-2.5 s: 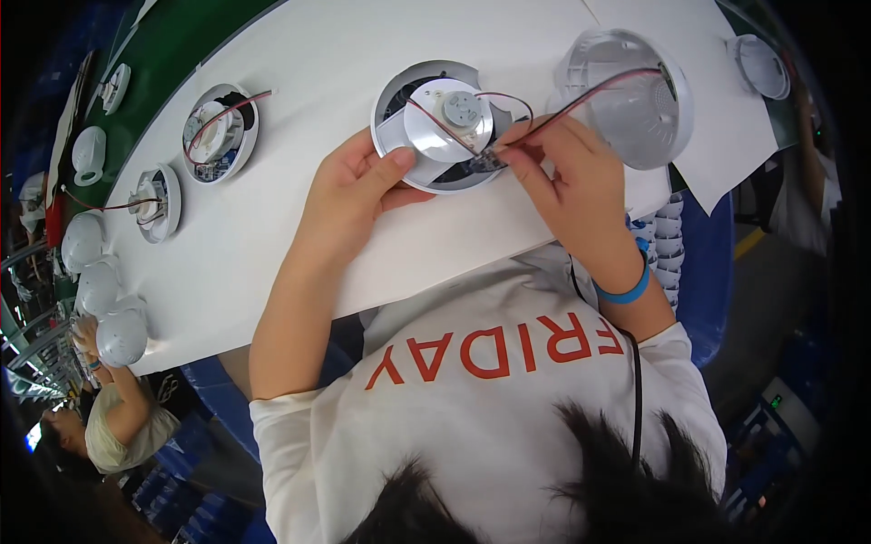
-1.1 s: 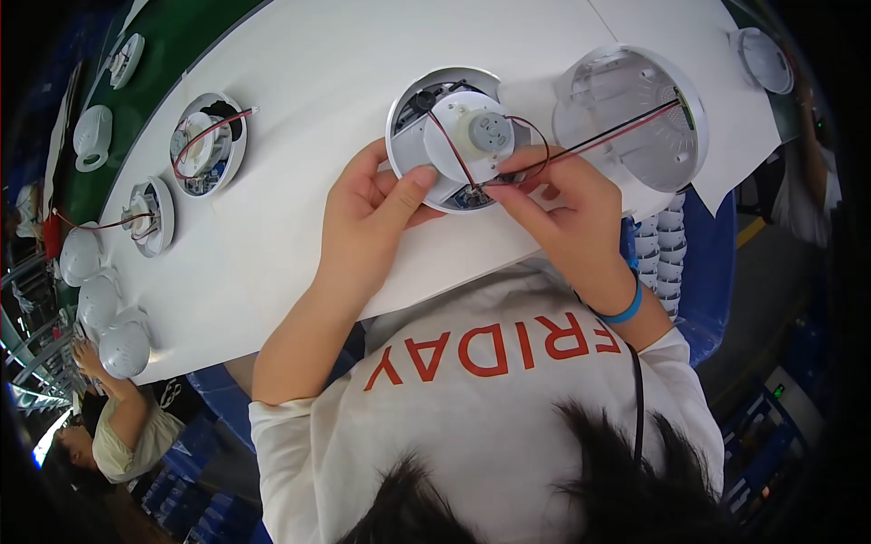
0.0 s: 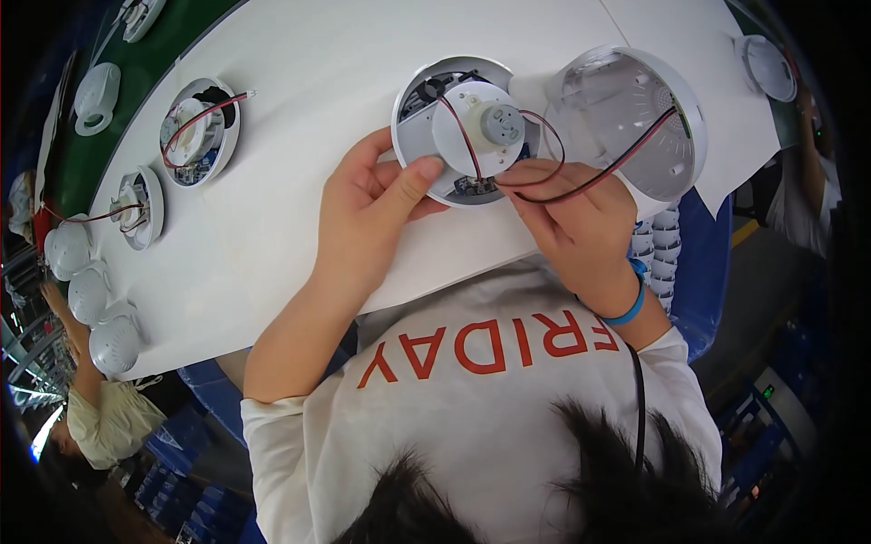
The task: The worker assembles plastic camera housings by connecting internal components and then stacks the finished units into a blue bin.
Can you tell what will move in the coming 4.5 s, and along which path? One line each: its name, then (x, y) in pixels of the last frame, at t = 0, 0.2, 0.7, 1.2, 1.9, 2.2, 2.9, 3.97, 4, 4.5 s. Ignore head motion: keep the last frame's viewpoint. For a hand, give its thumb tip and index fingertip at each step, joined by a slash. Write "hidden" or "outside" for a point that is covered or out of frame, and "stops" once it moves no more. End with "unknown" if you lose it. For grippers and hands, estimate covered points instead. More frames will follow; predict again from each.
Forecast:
round white base with motor and wires: (460, 132) (459, 130) (456, 128) (453, 134) (451, 142) (439, 129) (439, 135) (416, 112) (425, 109) (373, 84)
white dome housing with ring stand: (629, 122) (629, 122) (629, 122) (629, 122) (629, 122) (629, 122) (629, 122) (629, 122) (629, 122) (588, 122)
left hand: (432, 153)/(420, 132) (431, 152)/(419, 131) (433, 156)/(420, 127) (427, 167)/(412, 116) (432, 193)/(406, 112) (427, 180)/(406, 109) (439, 185)/(420, 116) (407, 159)/(377, 96) (409, 160)/(382, 98) (382, 143)/(342, 82)
right hand: (516, 189)/(518, 181) (522, 184)/(520, 174) (521, 193)/(505, 172) (505, 202)/(488, 189) (501, 204)/(491, 192) (492, 214)/(491, 187) (505, 204)/(485, 191) (653, 294)/(649, 255) (666, 278)/(690, 207) (656, 181)/(593, 58)

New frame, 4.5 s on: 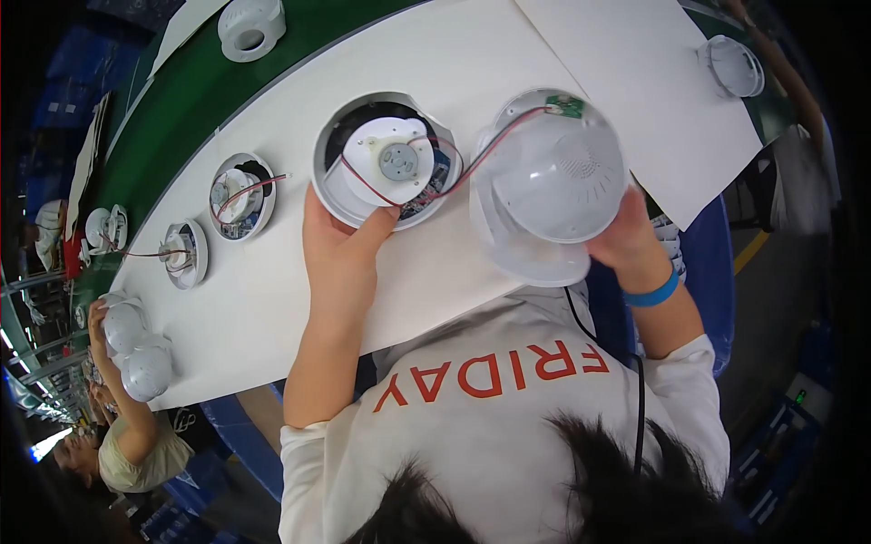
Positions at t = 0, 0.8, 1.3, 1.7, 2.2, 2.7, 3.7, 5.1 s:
round white base with motor and wires: (385, 160) (371, 170) (405, 175) (418, 178) (423, 177) (427, 178) (431, 183) (393, 132)
white dome housing with ring stand: (554, 174) (556, 167) (487, 189) (492, 205) (498, 212) (497, 209) (500, 224) (461, 166)
left hand: (395, 209)/(362, 159) (388, 214)/(324, 171) (441, 226)/(360, 178) (451, 233)/(367, 180) (453, 232)/(372, 180) (447, 237)/(381, 183) (452, 243)/(376, 190) (476, 192)/(427, 90)
right hand: (615, 212)/(558, 116) (547, 219)/(581, 102) (451, 279)/(539, 139) (446, 287)/(542, 185) (449, 289)/(562, 202) (451, 274)/(550, 194) (455, 282)/(532, 240) (497, 233)/(512, 77)

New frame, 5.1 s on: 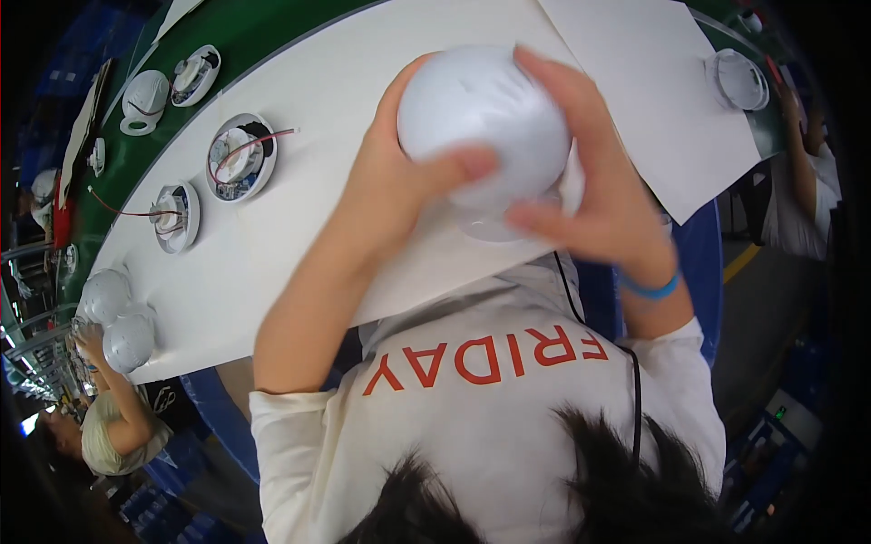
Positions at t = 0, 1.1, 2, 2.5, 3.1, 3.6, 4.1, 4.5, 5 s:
round white base with motor and wires: (425, 88) outside outside outside outside outside outside outside hidden
white dome housing with ring stand: (487, 129) outside outside stops
round white base with motor and wires: hidden outside (592, 136) (295, 127) (285, 129) stops
round white base with motor and wires: (195, 75) (195, 75) (195, 75) (195, 75) (195, 75) outside (131, 54) (231, 287) (250, 266)
white dome housing with ring stand: (738, 79) (738, 79) (738, 79) (738, 79) (726, 77) (700, 93) (700, 87) (663, 123) (514, 146)
left hand: (500, 155)/(452, 61) outside (531, 60)/(555, 95) (251, 121)/(258, 112) (239, 41)/(238, 50) (307, 3)/(314, 2) (77, 68)/(99, 39) (182, 300)/(182, 276) (212, 291)/(218, 277)
right hand: (514, 201)/(542, 54) outside (656, 147)/(632, 131) (739, 220)/(728, 154) (741, 95)/(749, 76) (703, 121)/(726, 82) (718, 109)/(720, 88) (701, 168)/(693, 121) (528, 214)/(562, 99)

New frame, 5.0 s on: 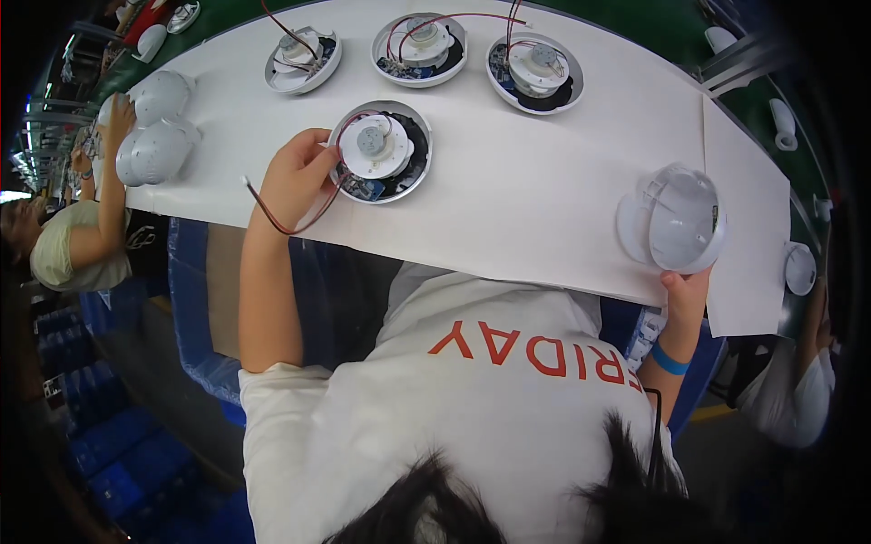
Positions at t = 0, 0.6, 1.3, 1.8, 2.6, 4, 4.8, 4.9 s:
round white base with motor and wires: (535, 72) (535, 72) (535, 72) (564, 110) (615, 111) (615, 111) (615, 111) (592, 119)
round white base with motor and wires: (381, 152) (410, 135) stops
white dome housing with ring stand: (678, 219) (716, 243) (690, 242) (677, 224) (674, 212) (658, 242) (666, 245) (667, 249)
left hand: (334, 148)/(343, 140) (514, 205)/(501, 158) outside (550, 81)/(528, 77) (670, 121)/(663, 99) (655, 184)/(661, 175) (541, 86)/(540, 60) (535, 106)/(530, 91)
right hand: (669, 268)/(710, 210) (737, 297)/(728, 222) (748, 280)/(695, 196) (736, 276)/(697, 206) (744, 255)/(684, 183) (703, 289)/(669, 179) (711, 279)/(675, 204) (710, 282)/(676, 213)

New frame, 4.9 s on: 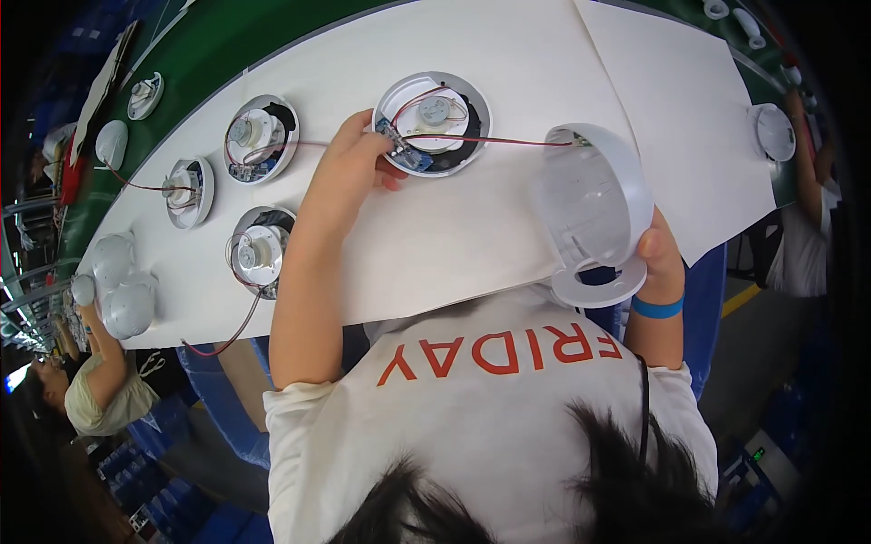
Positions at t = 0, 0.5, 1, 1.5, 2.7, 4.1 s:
round white base with motor and wires: (431, 124) (450, 133) (459, 131) (443, 138) (429, 127) (408, 124)
white dome housing with ring stand: (593, 204) (604, 178) (628, 179) (632, 191) (632, 172) (560, 129)
left hand: (380, 136)/(379, 115) (429, 164)/(424, 127) (434, 188)/(422, 124) (429, 206)/(415, 128) (423, 202)/(405, 124) (405, 198)/(393, 116)
right hand: (644, 239)/(592, 157) (669, 188)/(610, 155) (708, 214)/(641, 148) (695, 240)/(644, 156) (713, 199)/(639, 136) (503, 191)/(520, 168)

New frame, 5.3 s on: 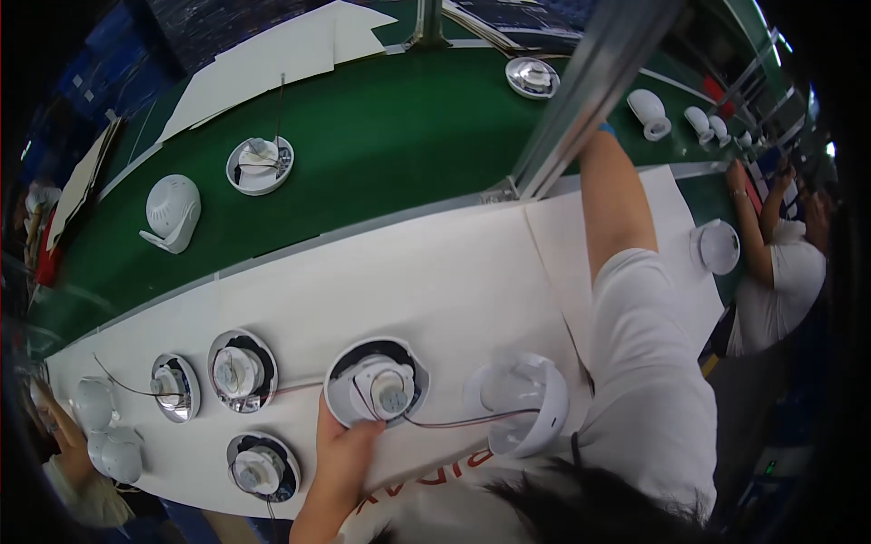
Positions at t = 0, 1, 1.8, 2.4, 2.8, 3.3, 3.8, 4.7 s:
round white base with motor and wires: (377, 384) (376, 389) (376, 389) (376, 389) (376, 389) (380, 385) (410, 414) (420, 436)
white dome housing with ring stand: (521, 403) (521, 403) (521, 403) (521, 403) (521, 392) (519, 454) (553, 462) (496, 484)
round white base with motor and wires: (532, 78) (587, 214) (423, 279) (437, 290) stops
round white base with motor and wires: (259, 165) (259, 165) (233, 199) (203, 281) (223, 426) stops
left hand: (378, 426)/(356, 366) (244, 142)/(246, 154) (222, 206)/(227, 206) (172, 302)/(175, 299) (59, 230)/(63, 199) (370, 415)/(348, 385) (404, 451)/(378, 390) (411, 450)/(368, 422)
right hand: (556, 89)/(552, 95) (627, 204)/(617, 203) (489, 260)/(471, 244) (541, 444)/(569, 334) (503, 422)/(546, 320) (522, 481)/(543, 368) (614, 478)/(557, 397) (495, 509)/(508, 384)

